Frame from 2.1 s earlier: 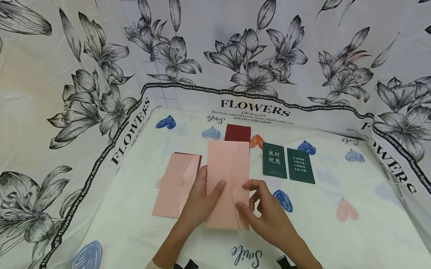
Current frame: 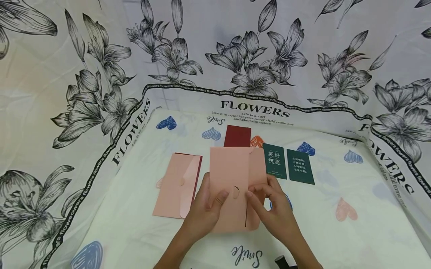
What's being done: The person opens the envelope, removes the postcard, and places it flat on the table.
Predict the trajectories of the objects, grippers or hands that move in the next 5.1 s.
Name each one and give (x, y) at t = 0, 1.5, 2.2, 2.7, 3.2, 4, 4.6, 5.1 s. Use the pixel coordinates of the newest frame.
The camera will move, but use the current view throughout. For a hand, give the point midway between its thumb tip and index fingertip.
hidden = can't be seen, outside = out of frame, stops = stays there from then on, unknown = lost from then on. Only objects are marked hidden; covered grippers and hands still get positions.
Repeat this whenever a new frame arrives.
pink envelope: (231, 189) (228, 188) (226, 186) (226, 186) (226, 187) (222, 185) (221, 190) (219, 188)
green postcard with three lines of text: hidden (254, 198) (262, 192) (283, 187) (311, 184) (333, 172) (332, 169) (330, 170)
left hand: (222, 182) (217, 180) (211, 180) (210, 179) (210, 177) (206, 173) stops
right hand: (242, 194) (259, 190) (275, 183) (299, 179) (328, 177) (346, 165) (342, 160) (340, 162)

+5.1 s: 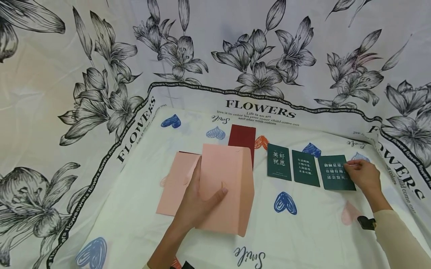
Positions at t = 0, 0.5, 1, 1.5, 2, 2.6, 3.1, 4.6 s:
pink envelope: (224, 189) (223, 190) (226, 189) (239, 196) (241, 201) (238, 201) (211, 192) (183, 181)
left hand: (208, 172) (208, 172) (211, 172) (227, 178) (228, 182) (227, 183) (200, 176) (171, 167)
right hand: (347, 165) (344, 168) (322, 158) (258, 190) (253, 196) (244, 193) (241, 190) (249, 188)

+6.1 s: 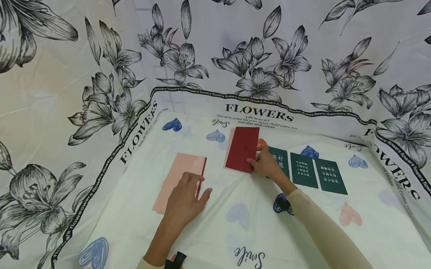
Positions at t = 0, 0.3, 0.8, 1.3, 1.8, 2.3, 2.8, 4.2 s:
dark red envelope: (242, 149) (240, 150) (237, 163) (233, 177) (239, 182) (243, 184) (240, 180) (244, 181)
green postcard with four large characters: hidden hidden hidden hidden hidden hidden (253, 179) (258, 190)
left hand: (202, 187) (204, 186) (216, 178) (221, 173) (227, 176) (232, 179) (224, 174) (226, 176)
right hand: (249, 155) (248, 155) (246, 172) (244, 189) (248, 187) (250, 187) (262, 184) (256, 194)

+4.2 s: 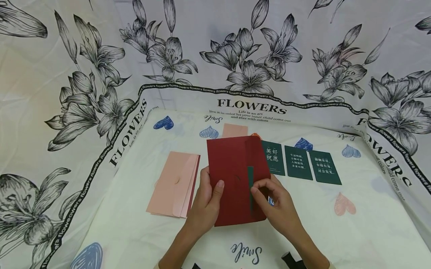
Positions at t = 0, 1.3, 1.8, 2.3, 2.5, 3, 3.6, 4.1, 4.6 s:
dark red envelope: (234, 180) (217, 173) (217, 182) (220, 185) (221, 185) (221, 187) (240, 200) (245, 204) (243, 203)
green postcard with four large characters: (251, 188) (279, 183) (287, 198) (288, 200) (287, 201) (285, 202) stops
left hand: (218, 175) (197, 167) (202, 168) (207, 170) (207, 171) (208, 171) (227, 181) (235, 186) (233, 186)
right hand: (249, 191) (296, 181) (299, 192) (299, 197) (298, 198) (297, 200) (262, 193) (253, 191) (248, 191)

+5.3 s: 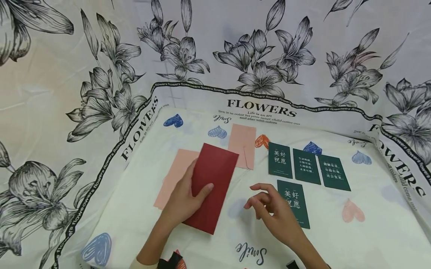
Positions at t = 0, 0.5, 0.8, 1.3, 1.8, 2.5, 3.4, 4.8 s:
dark red envelope: (210, 188) (184, 178) stops
pink envelope: (242, 146) (242, 146) (242, 146) (242, 146) (242, 146) (235, 144) (238, 149) (255, 188)
left hand: (201, 172) (171, 164) (171, 166) (172, 172) (183, 168) (202, 179) (213, 175) (242, 181)
right hand: (246, 196) (251, 197) (252, 198) (249, 196) (250, 162) (240, 152) (242, 167) (254, 195)

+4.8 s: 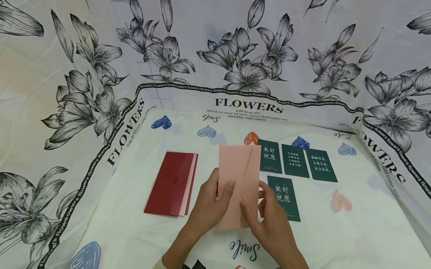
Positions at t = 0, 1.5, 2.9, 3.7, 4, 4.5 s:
pink envelope: (238, 186) (236, 187) (231, 185) (224, 182) (222, 184) (221, 185)
green postcard with three lines of text: hidden hidden (262, 191) (319, 181) (325, 189) (320, 203)
left hand: (230, 180) (223, 177) (219, 175) (210, 171) stops
right hand: (243, 192) (251, 193) (275, 185) (338, 177) (343, 181) (331, 192)

